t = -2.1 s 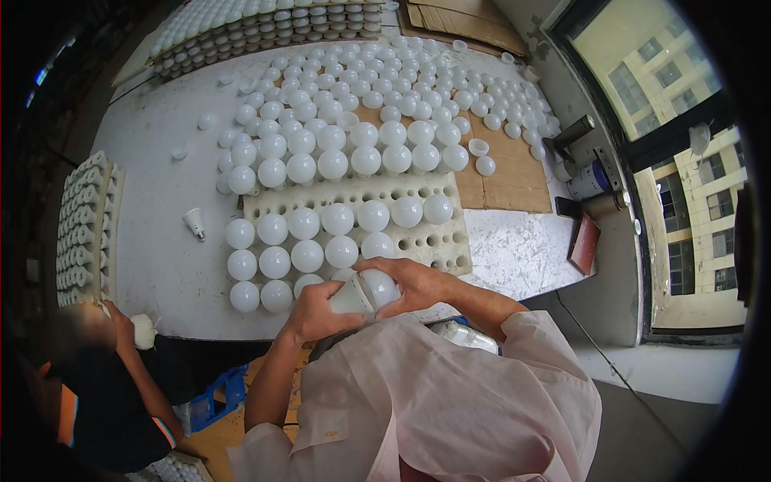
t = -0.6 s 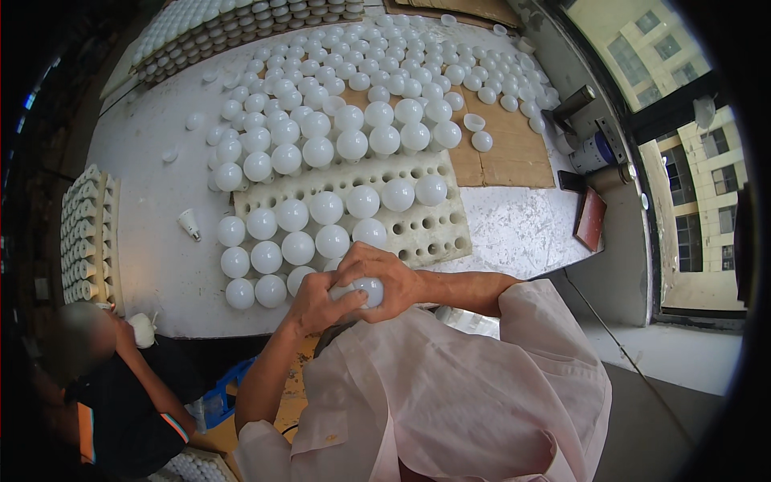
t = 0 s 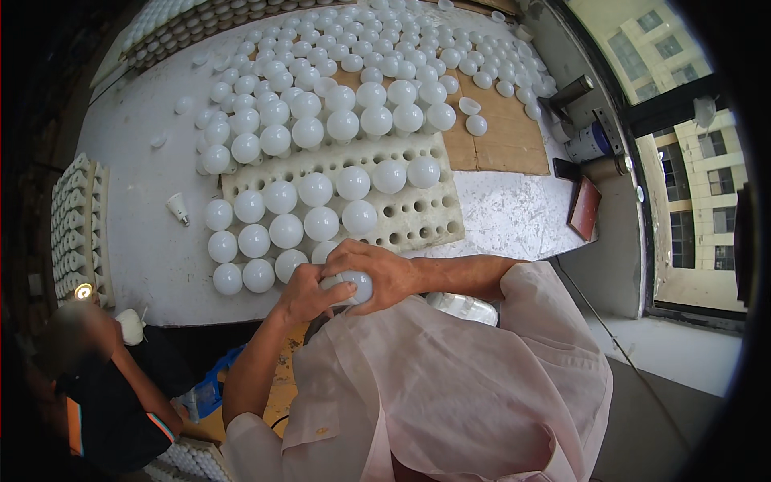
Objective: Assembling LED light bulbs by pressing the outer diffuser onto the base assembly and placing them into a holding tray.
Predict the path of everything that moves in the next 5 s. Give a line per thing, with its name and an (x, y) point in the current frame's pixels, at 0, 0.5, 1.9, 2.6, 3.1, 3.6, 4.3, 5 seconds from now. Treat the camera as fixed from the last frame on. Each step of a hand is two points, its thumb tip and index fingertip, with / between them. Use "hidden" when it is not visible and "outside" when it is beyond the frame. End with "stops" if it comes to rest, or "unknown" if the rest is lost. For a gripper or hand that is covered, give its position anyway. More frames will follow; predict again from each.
white LED bulb: (349, 287) (357, 281) (458, 168) stops
white LED bulb base: (177, 207) (177, 207) hidden (196, 195) (184, 197) (254, 237) (359, 250) (343, 276)
white dome diffuser: (476, 125) (476, 125) (473, 123) (513, 209) (490, 222) (405, 204) (395, 220) (366, 268)
left hand: (351, 286)/(348, 283) (362, 290)/(351, 286) (338, 278)/(337, 262) (199, 213)/(179, 212) (195, 200)/(184, 205) (256, 257)/(270, 227) (357, 271)/(363, 242) (353, 289)/(350, 284)
right hand: (351, 306)/(327, 274) (357, 293)/(343, 271) (467, 131)/(485, 116) (510, 207)/(522, 196) (472, 230)/(496, 205) (400, 233)/(399, 177) (398, 244)/(381, 194) (369, 298)/(340, 246)

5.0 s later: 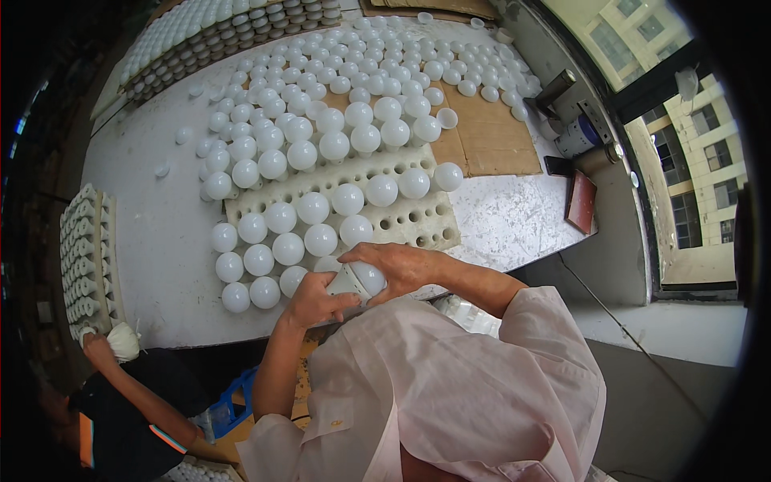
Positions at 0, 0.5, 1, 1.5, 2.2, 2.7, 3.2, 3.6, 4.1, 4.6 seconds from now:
white LED bulb base: (345, 286) (349, 301) (345, 286) (356, 283) hidden hidden hidden hidden hidden hidden
white dome diffuser: (367, 278) (375, 298) (361, 260) (371, 254) (389, 220) stops
white LED bulb base: hidden hidden (168, 295) hidden hidden (202, 265) (182, 313) (312, 229) (363, 240) (329, 276)
white dome diffuser: (447, 118) (447, 118) (447, 118) (447, 118) (447, 118) (447, 118) (440, 115) (468, 151) (406, 228) (374, 256)
left hand: (356, 299)/(354, 295) (363, 306)/(363, 295) (336, 265)/(367, 273) (335, 260)/(376, 273) (203, 274)/(191, 265) (217, 272)/(205, 266) (184, 312)/(179, 306) (310, 262)/(308, 237) (360, 265)/(369, 248) (342, 293)/(347, 277)
right hand: (372, 307)/(342, 259) (361, 312)/(342, 285) (364, 295)/(347, 245) (378, 273)/(364, 227) (411, 234)/(413, 203) (477, 164)/(487, 146) (432, 126)/(451, 107) (458, 161)/(472, 139) (429, 237)/(388, 205) (380, 286)/(355, 231)

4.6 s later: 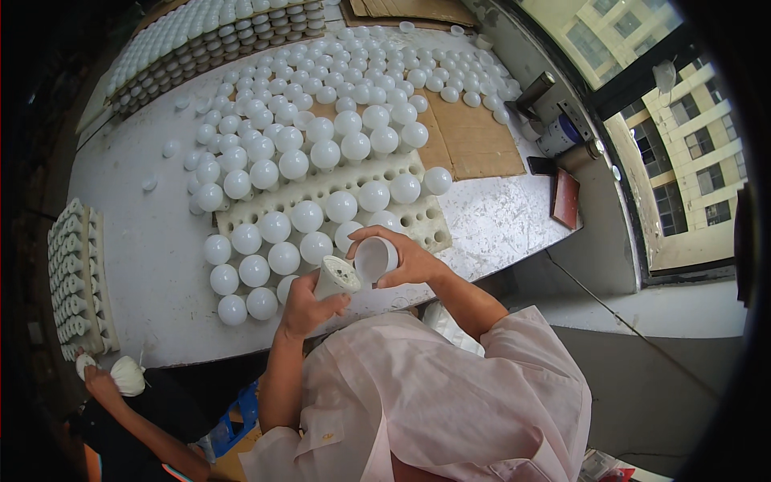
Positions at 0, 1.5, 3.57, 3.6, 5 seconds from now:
white LED bulb base: (336, 278) (369, 270) (357, 271) stops
white dome diffuser: (375, 259) (392, 257) (373, 271) (373, 272) (365, 271)
left hand: (344, 298)/(347, 282) (344, 290)/(354, 286) (382, 288)/(354, 263) (381, 288)/(354, 264) (376, 287)/(353, 269)
right hand: (382, 288)/(353, 236) (382, 286)/(384, 236) (373, 286)/(364, 257) (372, 287)/(363, 257) (359, 254)/(344, 260)

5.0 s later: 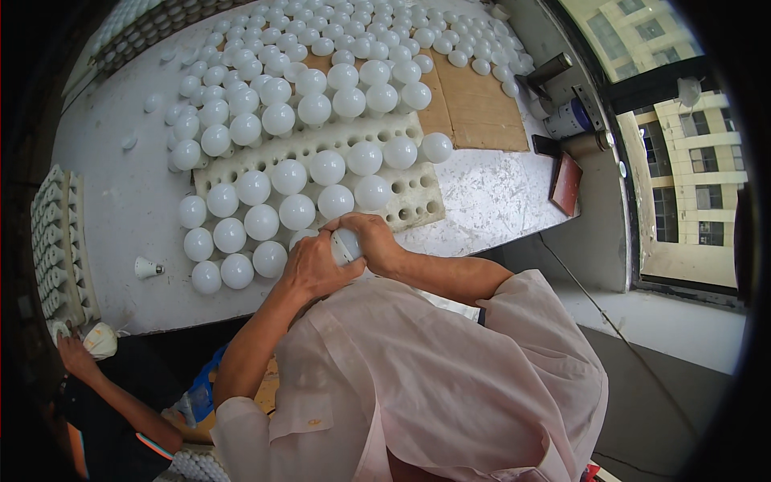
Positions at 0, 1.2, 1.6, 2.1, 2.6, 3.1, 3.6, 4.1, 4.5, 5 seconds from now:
white LED bulb base: (336, 249) (333, 262) (327, 254) (413, 195) hidden hidden hidden hidden hidden hidden
white dome diffuser: (349, 245) (352, 263) (345, 256) (444, 191) (408, 187) stops
white LED bulb base: hidden hidden hidden hidden hidden (149, 227) (149, 227) (166, 230) (134, 248) (284, 267)
white dome diffuser: hidden hidden hidden hidden hidden hidden (482, 146) (484, 200) (428, 201) (354, 226)
left hand: (359, 263)/(336, 240) (358, 272)/(337, 259) (350, 260)/(337, 263) (332, 250)/(335, 239) (305, 265)/(306, 254) (262, 290)/(261, 282) (172, 294)/(160, 284) (184, 236)/(179, 220) (166, 245)/(157, 241) (302, 282)/(308, 256)
right hand: (344, 224)/(327, 230) (338, 278)/(326, 248) (340, 279)/(325, 232) (413, 215)/(446, 165) (419, 191)/(428, 152) (406, 124)/(400, 101) (485, 145)/(483, 135) (486, 206)/(489, 187) (433, 221)/(429, 176) (363, 253)/(343, 193)

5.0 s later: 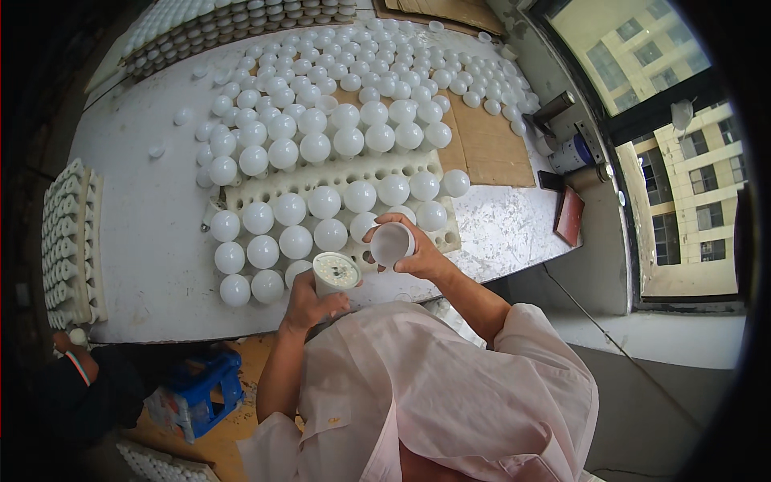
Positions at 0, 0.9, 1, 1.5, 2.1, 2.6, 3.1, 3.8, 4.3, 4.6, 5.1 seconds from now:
white LED bulb base: (335, 275) (369, 290) (368, 292) (376, 304) (393, 261) hidden hidden hidden hidden hidden hidden
white dome diffuser: (392, 245) (383, 284) (381, 287) (396, 303) (397, 251) (458, 210) stops
white dome diffuser: hidden hidden hidden hidden hidden hidden hidden hidden hidden (460, 143) (477, 137)
white dome diffuser: hidden hidden hidden hidden hidden hidden hidden (424, 98) (452, 125) (456, 138) (464, 164)
left hand: (337, 295)/(342, 273) (372, 309)/(360, 295) (374, 312)/(362, 293) (391, 325)/(375, 295) (368, 271)/(376, 269) (365, 278)/(364, 266) (313, 296)/(311, 287) (297, 295)/(293, 290) (300, 296)/(298, 288) (302, 297)/(301, 289) (198, 275)/(193, 269)
right hand: (397, 270)/(378, 217) (386, 313)/(360, 260) (383, 315)/(357, 267) (384, 318)/(374, 301) (395, 276)/(406, 221) (450, 221)/(464, 189) (431, 107)/(437, 86) (416, 121)/(415, 104) (444, 151)/(445, 133) (458, 149)/(465, 133) (477, 141)/(477, 129)

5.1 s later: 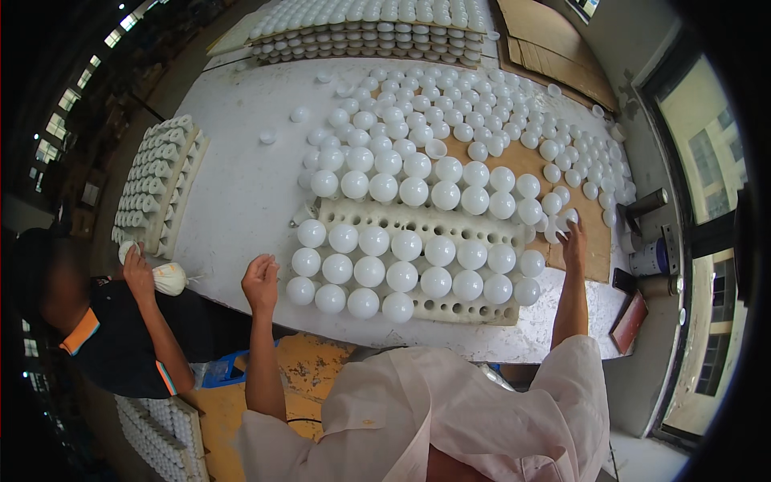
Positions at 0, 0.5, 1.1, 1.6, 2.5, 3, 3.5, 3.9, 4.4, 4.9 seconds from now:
white LED bulb base: (301, 216) (302, 216) (352, 286) (412, 307) (406, 324) (402, 339) (415, 293) (434, 309) hidden hidden
white dome diffuser: (567, 219) (564, 320) (477, 302) (450, 295) (425, 323) (421, 340) (444, 276) (458, 316) (431, 309) (419, 310)
white LED bulb base: hidden hidden hidden hidden (211, 257) (211, 257) (211, 257) (211, 257) (241, 267) (263, 273)
left hand: (273, 264)/(270, 256) (308, 221)/(301, 211) (349, 306)/(365, 279) (412, 326)/(425, 317) (408, 345)/(406, 332) (409, 357)/(408, 343) (420, 305)/(419, 307) (260, 245)/(262, 238) (284, 269)/(293, 247) (268, 277)/(260, 267)
right hand: (566, 224)/(570, 211) (555, 323)/(570, 303) (472, 326)/(477, 275) (463, 313)/(453, 274) (417, 353)/(418, 302) (406, 357)/(404, 324) (425, 311)/(441, 265) (440, 328)/(446, 302) (431, 328)/(435, 300) (546, 276)/(568, 264)

